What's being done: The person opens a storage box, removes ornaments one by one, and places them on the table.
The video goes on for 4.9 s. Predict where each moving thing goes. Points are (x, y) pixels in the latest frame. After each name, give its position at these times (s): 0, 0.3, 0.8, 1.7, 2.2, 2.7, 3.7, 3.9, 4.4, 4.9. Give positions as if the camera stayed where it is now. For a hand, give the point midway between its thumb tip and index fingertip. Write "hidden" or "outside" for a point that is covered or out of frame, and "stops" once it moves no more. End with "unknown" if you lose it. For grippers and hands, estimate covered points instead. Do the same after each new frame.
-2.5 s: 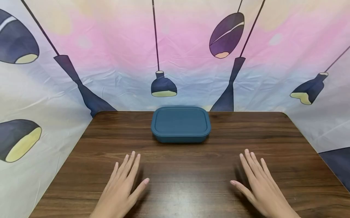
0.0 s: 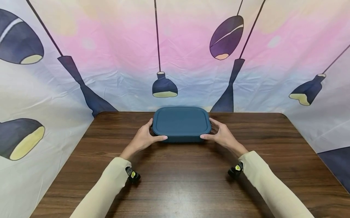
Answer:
teal box lid: (182, 121) (182, 121) (181, 120) (182, 122) (184, 128) (185, 140) (188, 159) (188, 162) (187, 165) (187, 166)
left hand: (154, 126) (155, 126) (155, 125) (153, 127) (154, 135) (155, 146) (155, 167) (155, 170) (156, 174) (156, 177)
right hand: (201, 126) (201, 126) (200, 126) (203, 129) (207, 137) (210, 149) (216, 168) (215, 171) (212, 173) (211, 174)

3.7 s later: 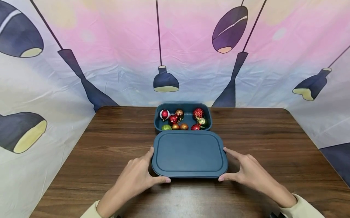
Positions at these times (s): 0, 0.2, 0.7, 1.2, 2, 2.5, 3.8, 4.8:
teal box lid: (189, 154) (189, 157) (188, 159) (188, 161) stops
left hand: (156, 162) (157, 165) (157, 168) (157, 172) (158, 175) (157, 174) (149, 131) (151, 121)
right hand: (217, 163) (216, 166) (213, 168) (212, 169) (211, 170) (211, 171) (210, 142) (202, 127)

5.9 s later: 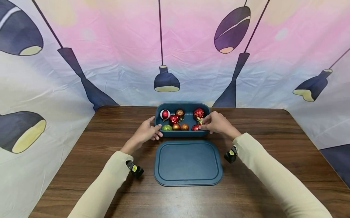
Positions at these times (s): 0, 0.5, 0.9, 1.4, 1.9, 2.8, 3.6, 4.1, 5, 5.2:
shiny red ball ornament: (196, 128) (196, 128) (196, 128) (196, 128) (196, 128) (195, 127) (201, 122) (208, 116) (224, 117) (226, 119)
right hand: (197, 126) (196, 127) (196, 128) (193, 128) (192, 129) (192, 127) (198, 120) (205, 115) (222, 116) (224, 118)

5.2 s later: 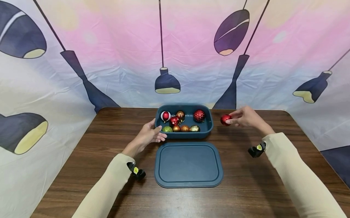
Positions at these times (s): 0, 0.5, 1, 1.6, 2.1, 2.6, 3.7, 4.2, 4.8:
shiny red ball ornament: (226, 120) (227, 123) (224, 128) (223, 128) (223, 129) (222, 128) (226, 128) (227, 125) (227, 125)
right hand: (224, 119) (225, 122) (222, 126) (221, 127) (221, 127) (222, 125) (224, 122) (220, 117) (211, 118)

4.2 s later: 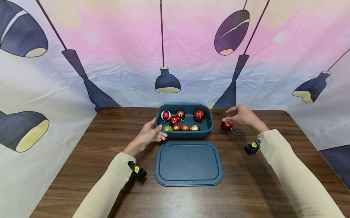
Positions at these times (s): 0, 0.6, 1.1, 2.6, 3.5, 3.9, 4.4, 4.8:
pale gold ball ornament: (195, 128) (195, 128) (195, 128) (194, 129) (192, 128) (194, 126) (198, 123) (203, 120)
right hand: (220, 117) (211, 117) (203, 120) (191, 126) (188, 128) (190, 125) (194, 121) (200, 118)

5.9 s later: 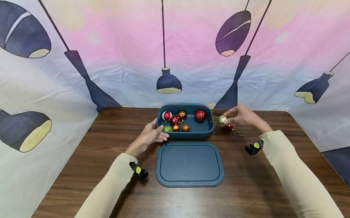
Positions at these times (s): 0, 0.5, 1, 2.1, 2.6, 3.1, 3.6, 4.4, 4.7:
pale gold ball ornament: (223, 121) (229, 122) (236, 125) (241, 128) stops
right hand: (220, 119) (227, 121) (233, 123) (239, 127) (238, 126) (238, 127) (239, 126) (236, 119) (231, 118)

